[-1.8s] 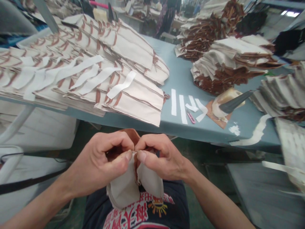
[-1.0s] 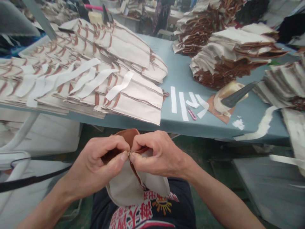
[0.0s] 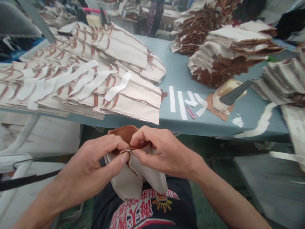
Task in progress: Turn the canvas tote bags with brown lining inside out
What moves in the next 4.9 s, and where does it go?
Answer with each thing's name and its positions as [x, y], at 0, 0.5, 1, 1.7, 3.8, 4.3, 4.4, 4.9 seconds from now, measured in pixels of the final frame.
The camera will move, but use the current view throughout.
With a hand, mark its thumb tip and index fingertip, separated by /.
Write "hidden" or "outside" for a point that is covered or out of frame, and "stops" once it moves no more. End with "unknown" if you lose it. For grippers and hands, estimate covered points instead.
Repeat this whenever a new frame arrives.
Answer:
cream canvas bag with brown lining: [133, 168] [138, 162] [141, 165] [139, 170] [151, 170] [143, 167] [142, 167] [143, 171]
left hand: [125, 152]/[127, 163] [134, 149]/[133, 159] [138, 147]/[130, 159] [133, 150]/[129, 163] [127, 151]/[146, 151] [129, 156]/[139, 150] [130, 152]/[139, 155] [138, 151]/[133, 162]
right hand: [135, 152]/[134, 152] [140, 145]/[141, 150] [141, 140]/[138, 148] [142, 147]/[142, 153] [143, 151]/[148, 152] [152, 154]/[153, 156] [152, 155]/[152, 158] [148, 155]/[149, 154]

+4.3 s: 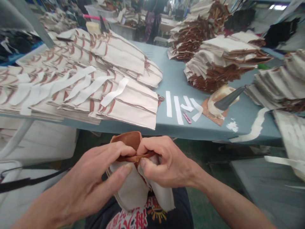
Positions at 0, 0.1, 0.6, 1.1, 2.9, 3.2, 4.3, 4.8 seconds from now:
cream canvas bag with brown lining: [137, 177] [136, 177] [136, 181] [133, 179] [139, 165] [158, 175] [149, 175] [149, 178]
left hand: [123, 164]/[133, 158] [124, 160]/[133, 163] [132, 160]/[127, 171] [125, 147]/[116, 171] [106, 166]/[102, 175] [129, 152]/[134, 161] [140, 152]/[140, 167] [141, 154]/[136, 174]
right hand: [146, 162]/[147, 165] [146, 163]/[146, 167] [142, 163]/[143, 163] [138, 161]/[144, 164] [154, 150]/[157, 145] [137, 186]/[151, 166] [149, 153]/[144, 154] [148, 159]/[150, 163]

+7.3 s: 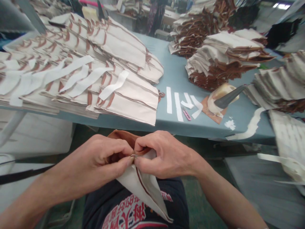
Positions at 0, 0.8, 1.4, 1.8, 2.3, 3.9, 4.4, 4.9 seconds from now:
cream canvas bag with brown lining: [141, 179] [139, 182] [140, 179] [139, 182] [142, 182] [154, 177] [159, 184] [144, 184]
left hand: [128, 157]/[126, 172] [128, 161]/[121, 174] [127, 162]/[127, 173] [127, 157]/[127, 168] [123, 155]/[124, 169] [128, 158]/[144, 158] [134, 161]/[142, 160] [137, 161]/[135, 173]
right hand: [139, 162]/[144, 164] [136, 166]/[141, 168] [136, 165]/[143, 165] [138, 164]/[144, 164] [137, 163]/[144, 162] [143, 157]/[153, 162] [150, 167]/[157, 171] [148, 167]/[151, 170]

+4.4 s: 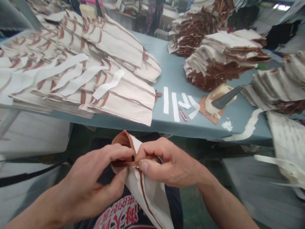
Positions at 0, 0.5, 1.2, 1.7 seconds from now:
cream canvas bag with brown lining: [147, 187] [132, 187] [135, 180] [139, 182]
left hand: [123, 163]/[131, 161] [127, 162]/[124, 175] [128, 151]/[117, 174] [132, 169]/[123, 186]
right hand: [138, 170]/[145, 174] [138, 169]/[140, 172] [134, 161]/[139, 166] [139, 162]/[147, 168]

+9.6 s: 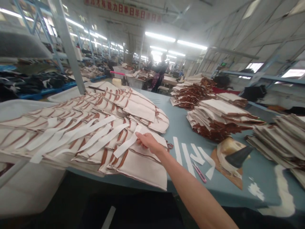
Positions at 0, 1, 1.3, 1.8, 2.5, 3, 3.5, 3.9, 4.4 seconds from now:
white tape strip: [128, 142] [161, 227] outside outside outside outside outside outside outside
right hand: [134, 132]/[136, 135] outside/[146, 224] outside [164, 216]/outside outside outside outside outside outside

